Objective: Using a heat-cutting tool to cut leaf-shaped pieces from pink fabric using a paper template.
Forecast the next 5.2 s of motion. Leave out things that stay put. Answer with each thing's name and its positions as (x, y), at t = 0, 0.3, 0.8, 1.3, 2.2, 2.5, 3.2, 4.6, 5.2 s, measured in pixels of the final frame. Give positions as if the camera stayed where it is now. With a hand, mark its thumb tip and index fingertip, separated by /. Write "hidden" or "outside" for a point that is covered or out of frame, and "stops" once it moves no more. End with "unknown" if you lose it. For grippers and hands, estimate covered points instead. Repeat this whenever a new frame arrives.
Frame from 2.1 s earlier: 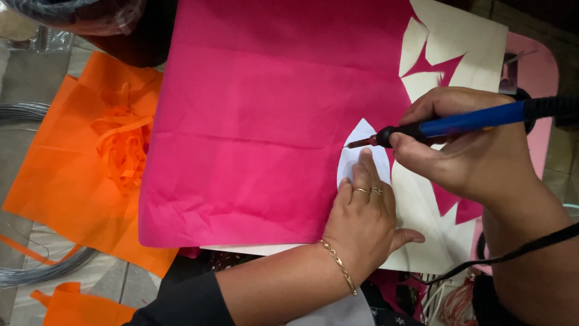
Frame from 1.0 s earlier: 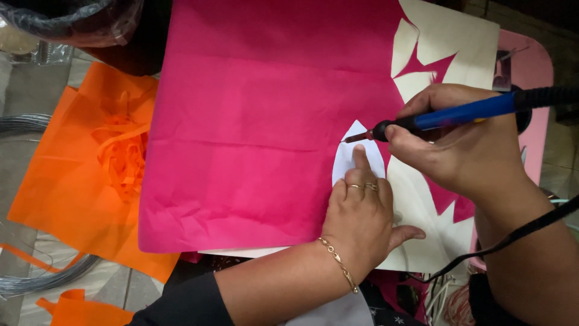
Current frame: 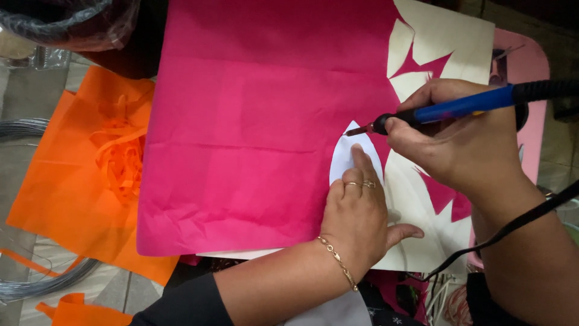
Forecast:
blue soldering iron: (458, 108) (460, 105) (461, 102) (464, 97) (470, 87) (471, 85) (471, 81) (454, 283) (421, 250)
left hand: (420, 234)/(364, 155) (422, 231)/(364, 153) (422, 231)/(363, 150) (423, 229)/(365, 150) (422, 226)/(364, 150) (421, 226)/(364, 150) (419, 224)/(364, 151) (345, 141)/(348, 148) (351, 146)/(360, 144)
right hand: (389, 120)/(400, 118) (393, 119)/(402, 116) (395, 115)/(403, 114) (401, 110)/(408, 107) (404, 105)/(412, 98) (408, 102)/(418, 96) (406, 100)/(418, 96) (405, 242)/(426, 253) (376, 211)/(397, 219)

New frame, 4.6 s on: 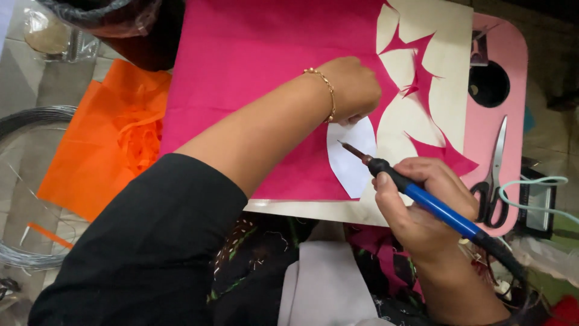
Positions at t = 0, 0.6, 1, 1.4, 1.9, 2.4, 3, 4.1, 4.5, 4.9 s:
blue soldering iron: (425, 199) (397, 173) (383, 166) (377, 164) (376, 165) (375, 171) (375, 180) (388, 176) stops
left hand: (338, 108)/(340, 113) (343, 113)/(351, 111) (350, 108)/(356, 111) (350, 108)/(358, 110) (350, 109)/(358, 111) (351, 106)/(357, 112) (342, 107)/(350, 117) (341, 118)/(348, 123) (332, 123)/(344, 124) (332, 122)/(344, 123)
right hand: (384, 170)/(402, 177) (360, 147)/(377, 151) (348, 142)/(362, 145) (344, 140)/(355, 146) (342, 140)/(355, 146) (341, 147)/(354, 152) (342, 157)/(357, 161) (348, 159)/(360, 162) stops

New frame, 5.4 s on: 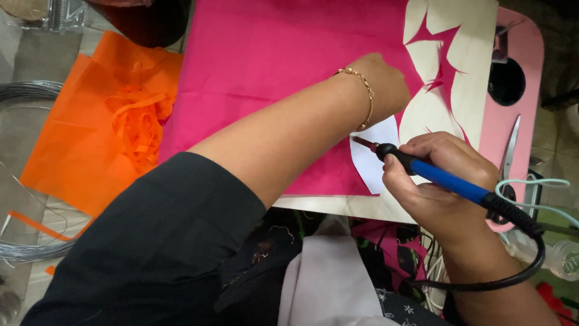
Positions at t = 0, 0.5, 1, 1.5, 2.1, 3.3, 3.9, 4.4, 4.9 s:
blue soldering iron: (436, 177) (436, 179) (437, 182) (437, 184) (440, 189) (445, 195) (449, 197) (453, 203) (455, 205)
left hand: (358, 113)/(371, 114) (360, 114)/(373, 114) (361, 113)/(373, 113) (353, 116)/(366, 114) (352, 135)/(369, 117) (350, 129)/(371, 117) (345, 137)/(364, 120) (340, 145)/(364, 116) (341, 141)/(359, 119)
right hand: (394, 153)/(405, 155) (393, 157)/(406, 159) (392, 161)/(406, 164) (393, 163)/(405, 164) (394, 169)/(408, 175) (398, 179)/(409, 178) (400, 182)/(415, 177) (405, 187)/(418, 185) (405, 190)/(418, 186)

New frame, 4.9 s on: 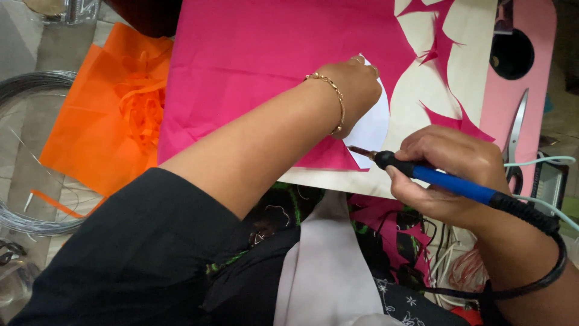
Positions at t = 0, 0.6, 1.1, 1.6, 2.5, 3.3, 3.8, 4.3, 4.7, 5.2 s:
blue soldering iron: (441, 180) (443, 185) (446, 189) (448, 189) (452, 199) (444, 190) (444, 192) (448, 197) stops
left hand: (337, 126)/(356, 104) (337, 127)/(357, 102) (335, 125)/(353, 103) (340, 133)/(358, 104) (340, 132)/(354, 102) (340, 132)/(356, 102) (339, 131)/(355, 103) (339, 130)/(354, 103) (344, 139)/(359, 102) (344, 138)/(358, 101)
right hand: (390, 167)/(403, 162) (394, 172)/(407, 167) (396, 175)/(413, 171) (399, 175)/(411, 170) (399, 183)/(416, 179) (391, 172)/(407, 168) (395, 176)/(410, 171) (396, 181)/(413, 177) stops

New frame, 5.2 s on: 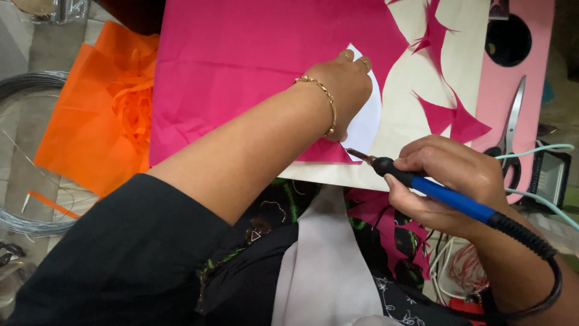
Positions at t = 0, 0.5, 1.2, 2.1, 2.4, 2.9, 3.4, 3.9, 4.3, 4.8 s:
blue soldering iron: (439, 193) (440, 196) (443, 202) (452, 211) (453, 215) (462, 224) (472, 139) (407, 110) (404, 107) (405, 102)
white leaf-shaped paper template: (364, 111) (364, 111) (364, 111) (364, 111) (364, 111) (364, 111) (364, 111) (356, 103) stops
left hand: (337, 133)/(351, 95) (335, 134)/(352, 95) (333, 136)/(356, 90) (334, 132)/(356, 87) (333, 133)/(357, 87) (334, 132)/(356, 87) (353, 141)/(356, 82) (336, 107)/(330, 55) (310, 113)/(301, 63) (312, 103)/(305, 48)
right hand: (386, 174)/(404, 170) (388, 178)/(404, 173) (392, 183)/(406, 179) (399, 191)/(413, 186) (400, 194)/(415, 190) (404, 203)/(419, 197) (407, 128)/(457, 103) (355, 123)/(400, 92) (355, 123)/(397, 92) (358, 127)/(395, 92)

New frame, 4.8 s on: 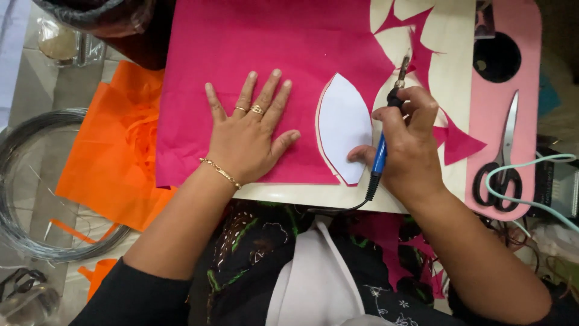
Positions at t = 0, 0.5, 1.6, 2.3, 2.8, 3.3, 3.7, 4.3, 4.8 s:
blue soldering iron: (387, 127) (390, 127) (390, 134) (442, 72) (427, 50) outside (547, 74) (530, 49) (525, 64)
white leaf-shaped paper template: (346, 128) (347, 129) (345, 130) (349, 139) (345, 152) (343, 151) (343, 151) (343, 151) (362, 181)
left hand: (299, 132)/(290, 82) (329, 81)/(339, 56) (305, 158)/(307, 109) (352, 161)/(354, 117) (347, 172)/(351, 129) (330, 161)/(325, 116) (331, 161)/(319, 115) (315, 152)/(320, 116) (311, 149)/(314, 111)
right hand: (345, 151)/(377, 119) (346, 152)/(378, 122) (345, 151)/(378, 124) (368, 68)/(424, 52) (360, 62)/(416, 32) (558, 88)/outside (532, 57)/(513, 60) (495, 71)/(494, 54) (371, 221)/(361, 212)

